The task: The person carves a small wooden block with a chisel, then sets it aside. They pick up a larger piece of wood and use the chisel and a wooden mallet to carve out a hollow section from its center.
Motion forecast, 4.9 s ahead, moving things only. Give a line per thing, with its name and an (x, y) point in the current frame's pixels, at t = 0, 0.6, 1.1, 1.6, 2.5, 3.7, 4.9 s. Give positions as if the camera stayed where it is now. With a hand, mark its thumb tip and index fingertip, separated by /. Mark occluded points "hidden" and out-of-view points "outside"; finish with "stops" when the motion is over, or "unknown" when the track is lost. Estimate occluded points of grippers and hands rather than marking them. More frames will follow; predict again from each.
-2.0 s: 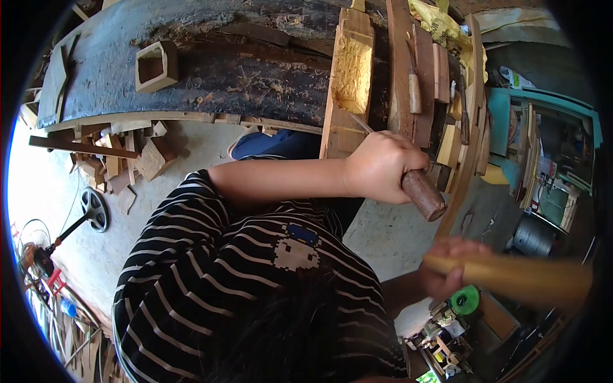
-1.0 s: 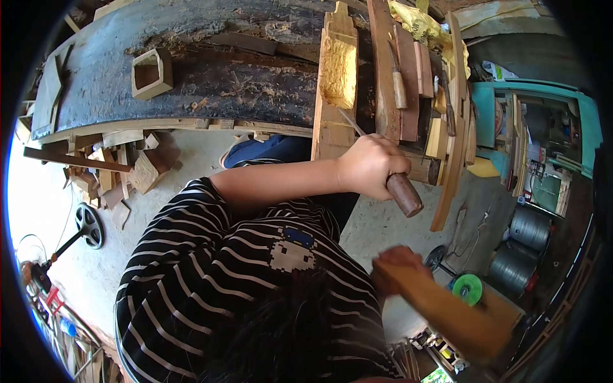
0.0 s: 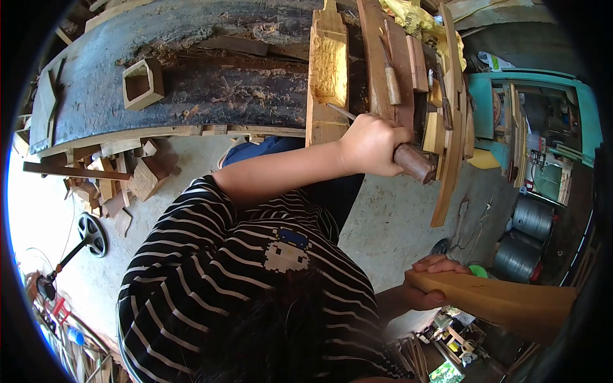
chisel with thick dark wooden handle: (385, 145) (375, 143) (370, 152) (368, 153) (371, 153) (379, 130) (373, 129)
curved wooden club mallet: (490, 301) (440, 185) (467, 247) (446, 193) (485, 270) (485, 241) (508, 234)
left hand: (397, 161)/(401, 143) (391, 160)/(393, 142) (383, 171)/(386, 154) (379, 172)/(385, 156) (379, 171)/(389, 157) (395, 145)/(396, 130) (385, 148)/(391, 129)
right hand: (443, 303)/(460, 262) (385, 241)/(409, 226) (378, 252)/(399, 236) (366, 244)/(385, 228) (436, 280)/(446, 239) (430, 243)/(442, 217) (445, 238)/(459, 216)

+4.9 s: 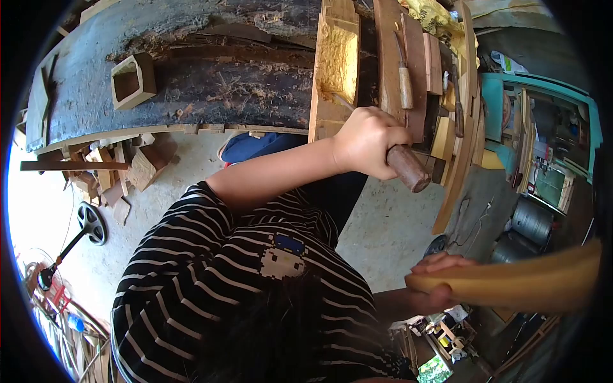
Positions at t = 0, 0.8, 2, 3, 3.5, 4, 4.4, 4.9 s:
chisel with thick dark wooden handle: (383, 144) (394, 156) (390, 159) (384, 160) (382, 158) (382, 156) (384, 149) (379, 146)
curved wooden club mallet: (506, 283) (497, 239) (497, 245) (490, 246) (489, 244) (488, 241) (493, 326) (477, 354)
left hand: (394, 166)/(403, 147) (409, 177)/(414, 157) (403, 187)/(418, 162) (392, 191)/(404, 176) (393, 189)/(409, 172) (394, 186)/(407, 170) (398, 177)/(406, 158) (393, 174)/(404, 150)
right hand: (444, 280)/(462, 252) (453, 263)/(454, 234) (448, 275)/(447, 238) (441, 274)/(445, 240) (438, 275)/(443, 241) (436, 274)/(441, 238) (429, 329)/(456, 275) (424, 307)/(441, 279)

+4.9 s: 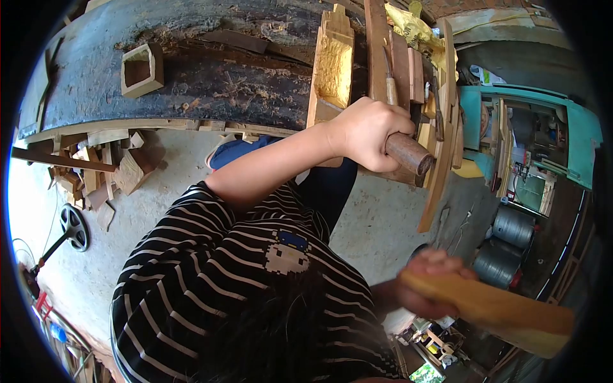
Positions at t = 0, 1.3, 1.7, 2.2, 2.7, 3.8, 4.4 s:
chisel with thick dark wooden handle: (377, 136) (375, 136) (365, 146) (330, 142) (276, 102) (284, 228) (309, 211)
curved wooden club mallet: (488, 306) (485, 264) (416, 180) (409, 188) (404, 187) (393, 181) (393, 185)
long wood block with carved hollow: (331, 79) (331, 79) (331, 79) (331, 79) (330, 82) (338, 91) (338, 91)
left hand: (390, 159)/(398, 139) (387, 157)/(394, 142) (376, 174)/(384, 162) (360, 165)/(363, 149) (309, 93)/(297, 89) (302, 340)/(282, 346) (345, 252)/(310, 217)
right hand: (431, 271)/(441, 246) (424, 253)/(440, 224) (388, 220)/(401, 202) (388, 223)/(387, 210) (394, 217)/(385, 212) (381, 213)/(380, 201) (379, 214)/(378, 203)

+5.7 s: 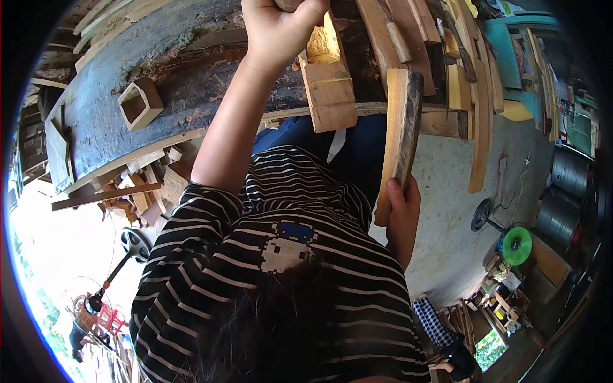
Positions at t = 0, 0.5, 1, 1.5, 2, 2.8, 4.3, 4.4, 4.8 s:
chisel with thick dark wooden handle: (294, 11) (285, 12) (307, 13) (382, 100) (373, 116) (372, 111) (351, 119) stops
curved wooden club mallet: hidden (402, 144) (405, 145) (437, 153) (442, 154) (497, 253) (472, 288) (401, 142) (472, 209)
left hand: outside outside outside (410, 118)/(417, 96) (395, 135)/(402, 121) (396, 129)/(402, 108) (375, 137)/(375, 127) (369, 136)/(372, 122) (366, 143)/(369, 131)

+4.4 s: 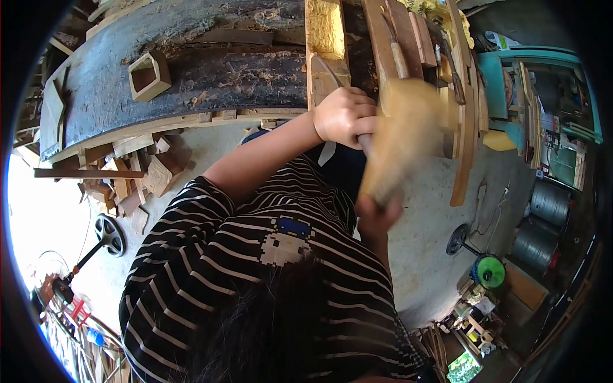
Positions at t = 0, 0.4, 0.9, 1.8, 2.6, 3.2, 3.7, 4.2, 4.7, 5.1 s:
chisel with thick dark wooden handle: (352, 115) (354, 117) (354, 113) (350, 111) (346, 108) (351, 113) (353, 111) (350, 112) (340, 105) (358, 103)
curved wooden club mallet: (397, 144) (462, 199) (470, 213) (476, 275) (412, 146) (451, 251) (454, 256) (449, 260) (456, 191) (457, 199)
left hand: (369, 134)/(374, 121) (367, 139)/(373, 126) (371, 135)/(376, 120) (368, 132)/(374, 114) (364, 127)/(369, 110) (370, 137)/(372, 120) (373, 127)/(373, 114) (370, 130)/(370, 115) (363, 117)/(361, 107) (376, 119)/(376, 104)
right hand: (355, 210)/(372, 191) (403, 224)/(402, 197) (418, 240)/(414, 206) (413, 284)/(426, 227) (370, 210)/(379, 187) (385, 244)/(395, 213) (391, 249)/(404, 214) (366, 213)/(376, 199) (402, 214)/(396, 190) (420, 223)/(404, 200)

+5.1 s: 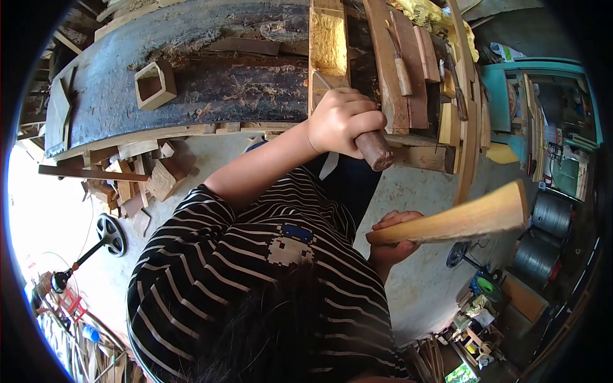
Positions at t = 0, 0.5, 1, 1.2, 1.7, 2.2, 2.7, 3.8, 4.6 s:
chisel with thick dark wooden handle: (357, 124) (301, 77) (291, 21) (318, 26) (341, 19) (338, 39) (362, 57) (370, 104) (285, 91)
curved wooden club mallet: (452, 220) (463, 226) (459, 214) (440, 165) (396, 32) (363, 23) (438, 69) (484, 179) (426, 165)
left hand: (375, 141)/(375, 126) (347, 93)/(327, 69) (300, 10)/(296, 13) (341, 22)/(336, 24) (370, 27)/(366, 18) (376, 45)/(371, 24) (392, 69)/(392, 51) (395, 120)/(398, 101) (309, 71)/(303, 70)
right hand: (414, 244)/(400, 220) (427, 250)/(412, 221) (424, 237)/(404, 215) (416, 208)/(408, 191) (427, 83)/(432, 77) (389, 63)/(413, 78) (448, 116)/(440, 114) (473, 219)/(446, 212) (421, 196)/(409, 189)

